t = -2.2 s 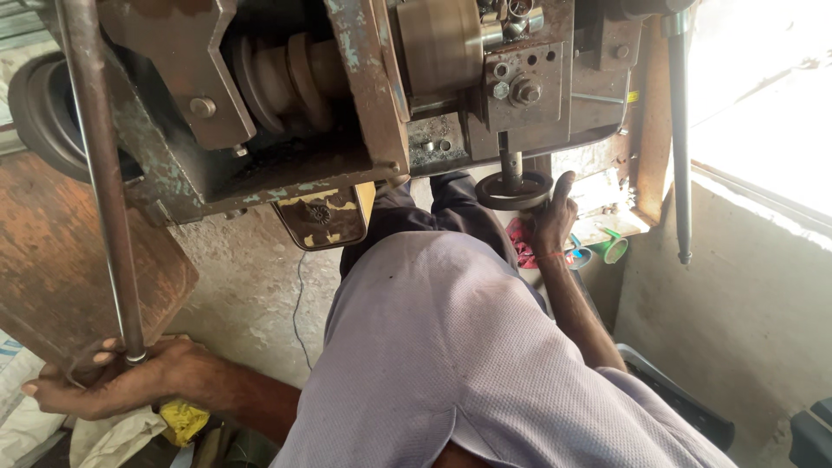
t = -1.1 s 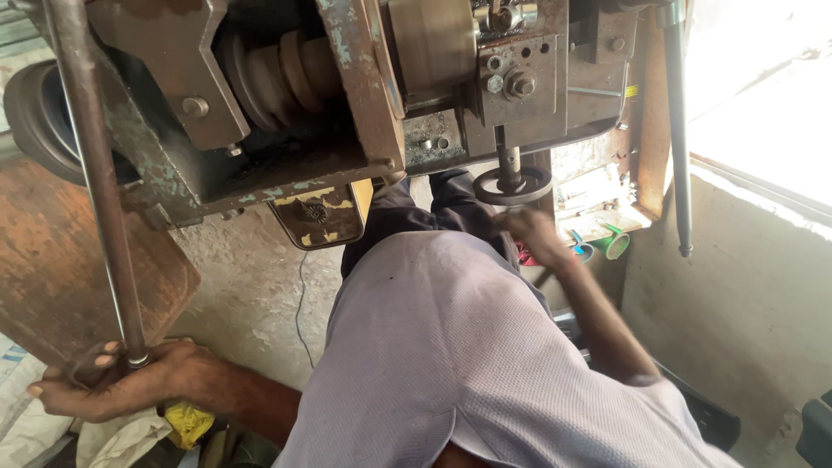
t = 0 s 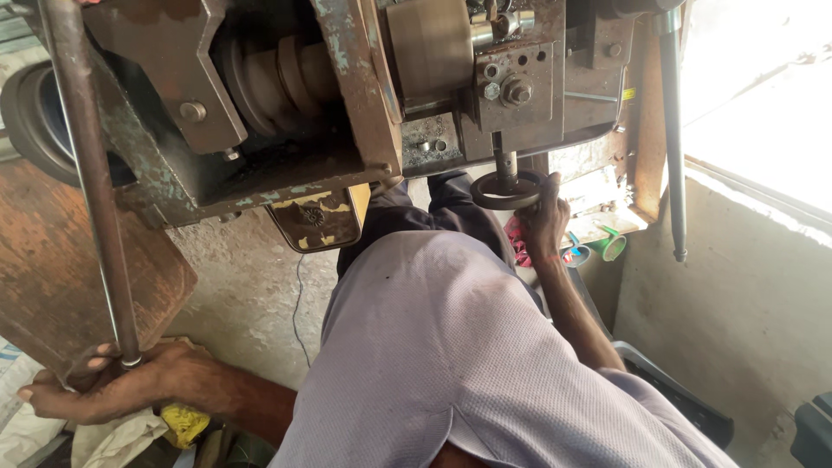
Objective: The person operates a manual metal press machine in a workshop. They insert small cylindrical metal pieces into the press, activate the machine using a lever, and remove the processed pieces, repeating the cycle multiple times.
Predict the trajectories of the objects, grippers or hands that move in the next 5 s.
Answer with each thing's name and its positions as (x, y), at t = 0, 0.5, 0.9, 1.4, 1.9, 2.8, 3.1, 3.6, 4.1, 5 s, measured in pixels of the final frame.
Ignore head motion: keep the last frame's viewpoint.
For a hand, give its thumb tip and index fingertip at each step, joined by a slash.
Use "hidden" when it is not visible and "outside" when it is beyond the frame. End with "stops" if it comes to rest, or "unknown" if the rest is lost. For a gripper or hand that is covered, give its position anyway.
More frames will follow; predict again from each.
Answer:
left hand: (41, 401)/(56, 365) (42, 401)/(60, 365) (53, 399)/(60, 362) (59, 392)/(82, 364) (40, 398)/(60, 361) (48, 396)/(63, 362) (53, 399)/(65, 361) (59, 399)/(79, 365) (45, 401)/(56, 364) (49, 400)/(42, 367)
right hand: (556, 180)/(520, 190) (575, 167)/(526, 177) (480, 195)/(476, 200) (488, 194)/(491, 193) (523, 194)/(516, 188) (577, 168)/(527, 177) (486, 198)/(480, 202) (484, 207)/(480, 204) (524, 202)/(511, 196) (574, 170)/(526, 179)

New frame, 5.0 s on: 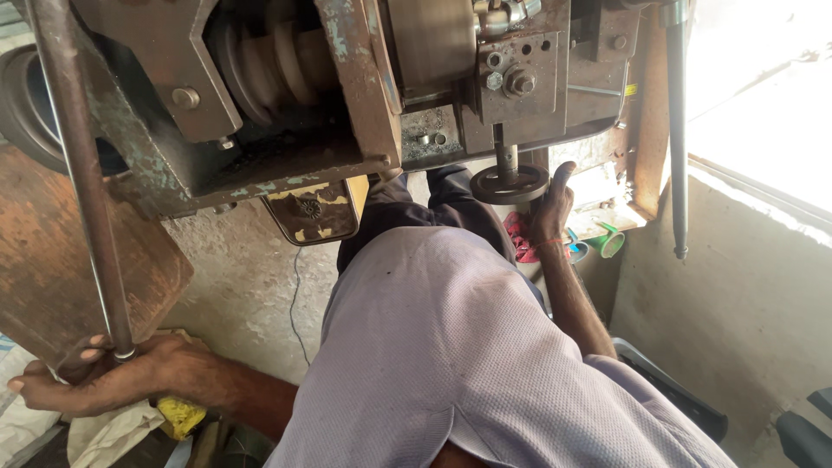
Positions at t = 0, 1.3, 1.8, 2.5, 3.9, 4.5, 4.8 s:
left hand: (39, 396)/(32, 363) (35, 401)/(42, 357) (33, 395)/(43, 359) (36, 393)/(49, 357) (26, 398)/(59, 365) (33, 394)/(56, 363) (33, 395)/(56, 359)
right hand: (575, 164)/(526, 174) (495, 206)/(490, 204) (547, 181)/(517, 191) (541, 179)/(515, 190) (489, 200)/(486, 201) (578, 165)/(526, 174) (548, 180)/(520, 189)

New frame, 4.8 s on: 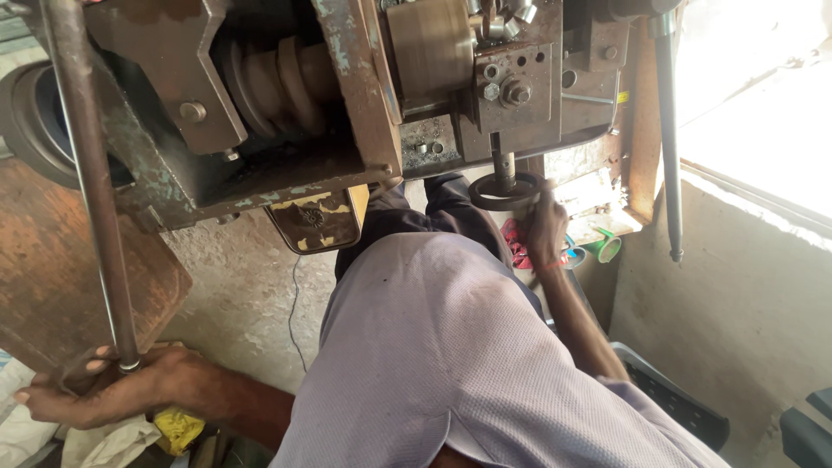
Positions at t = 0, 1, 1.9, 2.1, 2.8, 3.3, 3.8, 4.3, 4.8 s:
long steel lever: (95, 187) (93, 186) (89, 188) (89, 189) (84, 184) (87, 186) (106, 194) (117, 195) (115, 193)
left hand: (33, 404)/(56, 367) (22, 401)/(62, 371) (33, 403)/(51, 370) (36, 405)/(50, 368) (34, 403)/(62, 370) (33, 401)/(51, 366) (76, 369)/(37, 401) (101, 377)/(81, 372) (82, 377)/(109, 353)
right hand: (544, 187)/(517, 196) (471, 204)/(479, 205) (569, 173)/(520, 182) (569, 174)/(520, 183) (506, 215)/(497, 222) (475, 206)/(475, 207) (525, 192)/(515, 178) (478, 213)/(472, 212) (502, 216)/(494, 225)

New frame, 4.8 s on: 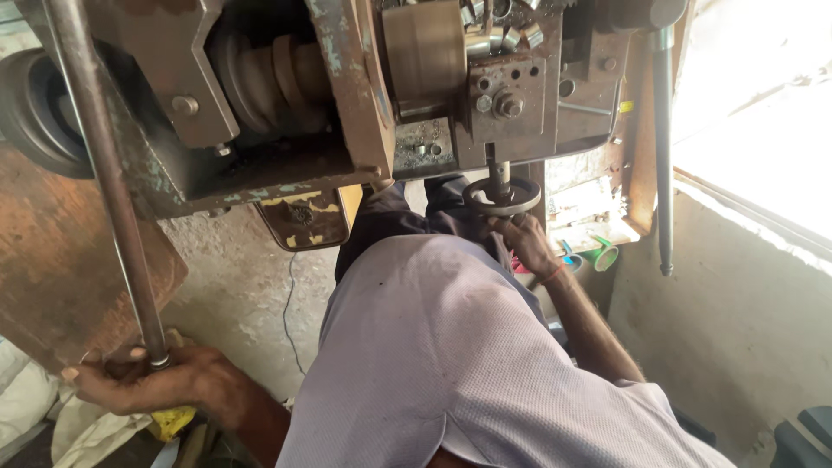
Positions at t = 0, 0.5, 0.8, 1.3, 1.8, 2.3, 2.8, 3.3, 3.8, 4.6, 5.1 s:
long steel lever: (113, 187) (109, 184) (109, 194) (125, 197) (133, 185) (117, 180) (90, 388) (119, 414) (118, 434) (124, 288) (117, 220)
round metal handwheel: (502, 195) (496, 195) (494, 191) (492, 193) (495, 192) (495, 186) (484, 233) stops
left hand: (75, 371)/(103, 348) (76, 375)/(120, 362) (90, 382)/(123, 368) (100, 378)/(124, 356) (99, 373)/(138, 361) (84, 370)/(127, 361) (114, 425)/(148, 411) (129, 450)/(162, 431) (146, 452)/(174, 432) (161, 396)/(186, 379) (117, 362)/(146, 347)
right hand: (500, 219)/(492, 228) (520, 207)/(504, 208) (527, 190)/(513, 183) (527, 190)/(511, 177) (527, 191)/(514, 180) (499, 192)/(497, 178) (472, 106)/(465, 103) (453, 39)/(460, 15) (404, 81)/(395, 61) (522, 101)/(518, 77) (552, 213)/(551, 215)

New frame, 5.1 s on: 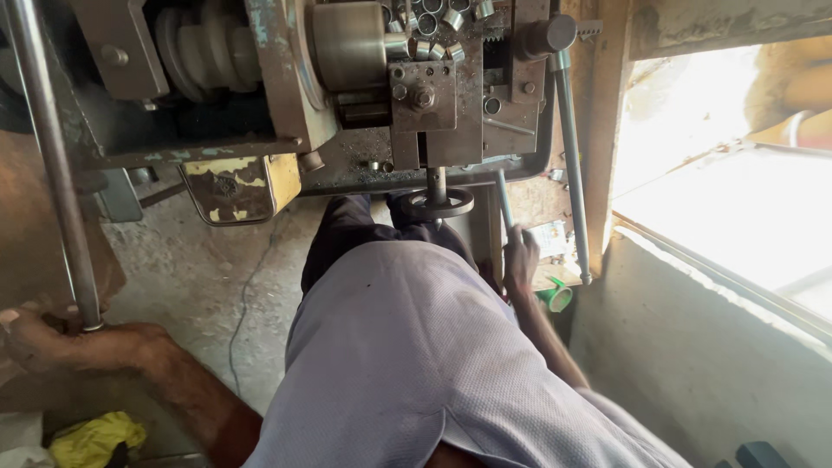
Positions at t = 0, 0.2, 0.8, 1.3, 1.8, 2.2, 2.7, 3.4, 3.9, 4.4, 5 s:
long steel lever: (55, 162) (58, 163) (67, 161) (78, 173) (84, 171) (78, 166) (64, 148) (52, 156) (19, 128) outside outside
round metal handwheel: (438, 203) (438, 203) (438, 203) (438, 203) (438, 203) (438, 203) (438, 203) (466, 211) (472, 187) (477, 167) (470, 168)
short steel rod: (504, 208) (523, 223) (532, 37) (506, 28) (581, 74) (545, 48) (528, 206) hidden hidden hidden hidden
left hand: (17, 319)/(58, 312) (26, 320)/(43, 302) (26, 311)/(56, 296) (42, 316)/(71, 311) (50, 320)/(82, 310) (45, 321)/(66, 304) (32, 316)/(62, 301) outside/(3, 317) outside outside outside
right hand: (512, 227)/(512, 231) (523, 245)/(508, 251) (544, 51)/(554, 37) (518, 35)/(522, 11) (582, 124)/(562, 108) (558, 85)/(549, 59) (516, 213)/(508, 226) (458, 220)/(455, 207) (415, 202)/(420, 218) (435, 226)/(429, 229) (463, 227)/(454, 235)

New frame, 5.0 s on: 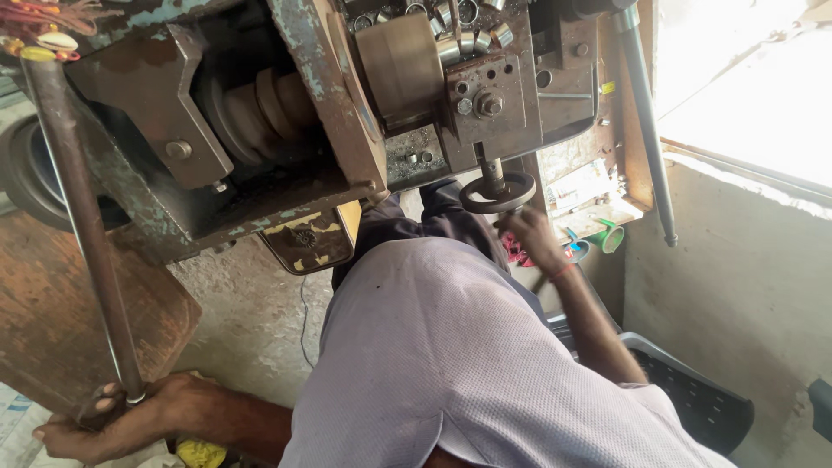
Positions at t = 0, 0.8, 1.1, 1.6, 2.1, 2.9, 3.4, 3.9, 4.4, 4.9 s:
left hand: (49, 440)/(86, 410) (51, 436)/(85, 407) (53, 439)/(78, 405) (54, 439)/(82, 407) (55, 437)/(73, 404) (101, 423)/(87, 414) (44, 446)/(69, 408) (43, 445)/(70, 408) (57, 443)/(72, 406) (49, 446)/(66, 409)
right hand: (505, 215)/(497, 223) (540, 190)/(506, 199) (555, 184)/(512, 194) (564, 172)/(522, 195) (536, 185)/(515, 211) (512, 206)/(504, 193) (512, 200)/(511, 197) (546, 183)/(510, 195) (557, 176)/(514, 190) (508, 202)/(504, 206)

